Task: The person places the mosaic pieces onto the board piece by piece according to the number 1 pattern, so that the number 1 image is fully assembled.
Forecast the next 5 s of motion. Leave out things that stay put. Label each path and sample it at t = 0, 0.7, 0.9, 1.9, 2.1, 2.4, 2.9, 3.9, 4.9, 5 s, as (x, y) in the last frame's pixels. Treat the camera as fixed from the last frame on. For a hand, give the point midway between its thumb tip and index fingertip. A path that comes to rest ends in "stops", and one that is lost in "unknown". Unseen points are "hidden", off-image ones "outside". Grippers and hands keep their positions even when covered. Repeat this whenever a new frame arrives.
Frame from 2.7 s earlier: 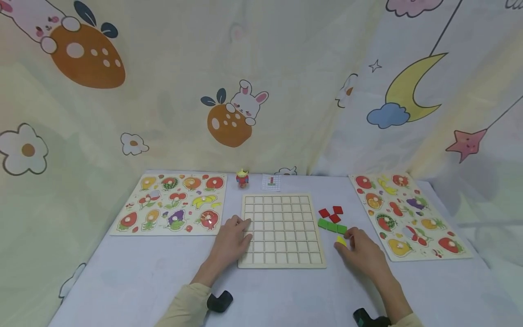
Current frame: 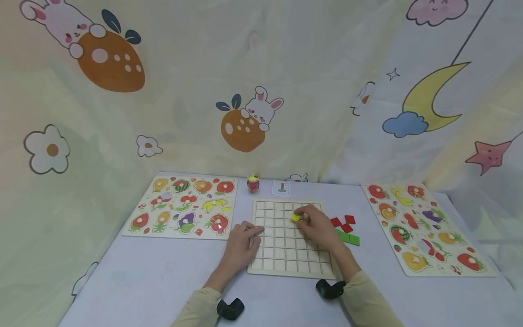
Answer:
yellow mosaic piece: (295, 218) (281, 214) stops
right hand: (296, 219) (283, 215) (282, 215) (287, 214) (295, 214) (314, 213) (345, 214) (354, 220) (357, 215) (356, 214)

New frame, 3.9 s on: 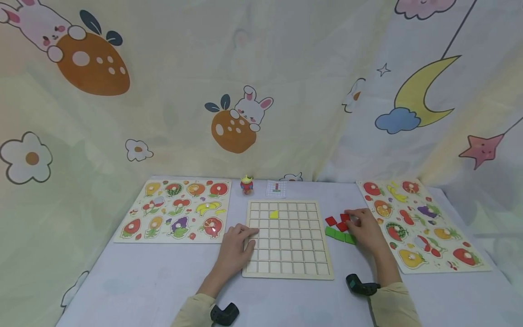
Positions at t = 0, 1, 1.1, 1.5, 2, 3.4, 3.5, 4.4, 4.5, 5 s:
red square tile: (345, 217) (345, 215) (343, 214) (335, 212) (317, 212) (285, 214) stops
right hand: (349, 218) (352, 213) (351, 212) (343, 209) (324, 210) (289, 211) (288, 211) (287, 212) (287, 211) (304, 210)

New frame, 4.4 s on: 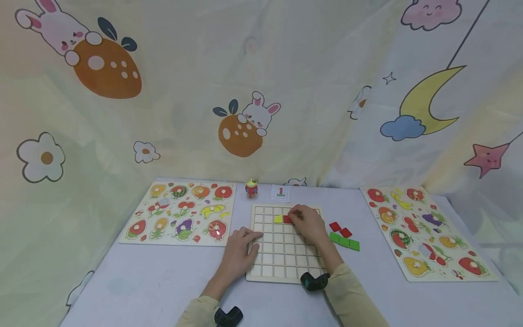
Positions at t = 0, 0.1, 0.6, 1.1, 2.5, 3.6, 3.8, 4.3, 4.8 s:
red square tile: (346, 233) (346, 233) (346, 233) hidden (345, 232) (341, 226) (335, 225) (317, 225) (303, 225)
right hand: (291, 216) (292, 215) (309, 215) (329, 218) (350, 231) (347, 223) (342, 223) (323, 223) (309, 223)

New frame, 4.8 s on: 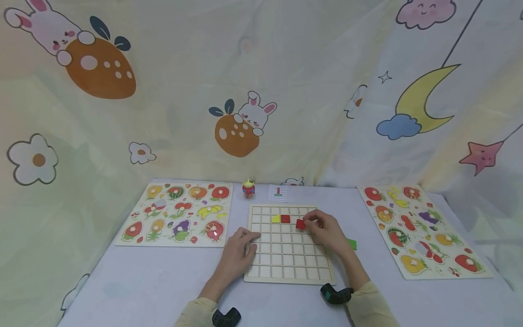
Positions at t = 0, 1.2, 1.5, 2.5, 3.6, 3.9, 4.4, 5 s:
red square tile: (301, 224) (287, 227) stops
right hand: (306, 222) (291, 225) (290, 226) (302, 226) (338, 225) (338, 224) (338, 224) (331, 220)

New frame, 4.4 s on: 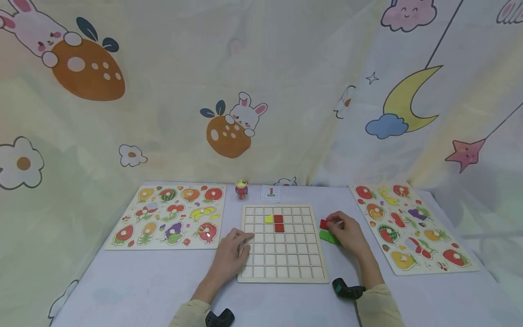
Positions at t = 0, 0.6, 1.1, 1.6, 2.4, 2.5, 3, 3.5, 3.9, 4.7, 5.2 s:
red square tile: (324, 224) (317, 221) (303, 225) (292, 228) (282, 236) stops
right hand: (330, 222) (323, 219) (309, 222) (298, 225) (286, 233) (285, 234) (284, 235) (289, 232) (310, 225) (326, 230) (327, 237)

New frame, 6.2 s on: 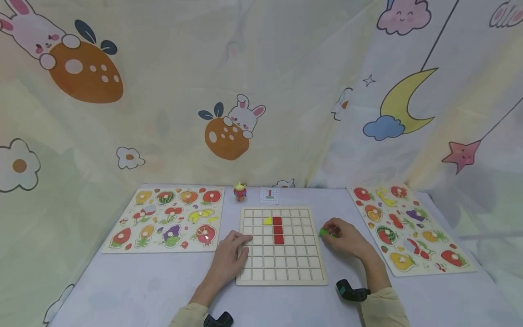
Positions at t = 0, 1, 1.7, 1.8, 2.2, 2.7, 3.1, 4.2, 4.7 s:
green square tile: (324, 233) (316, 229) (301, 231) (299, 232) (293, 233) (283, 238) (274, 243) (269, 250) (269, 249)
right hand: (326, 235) (318, 230) (303, 234) (301, 234) (294, 236) (283, 242) (275, 246) (268, 253) (268, 252)

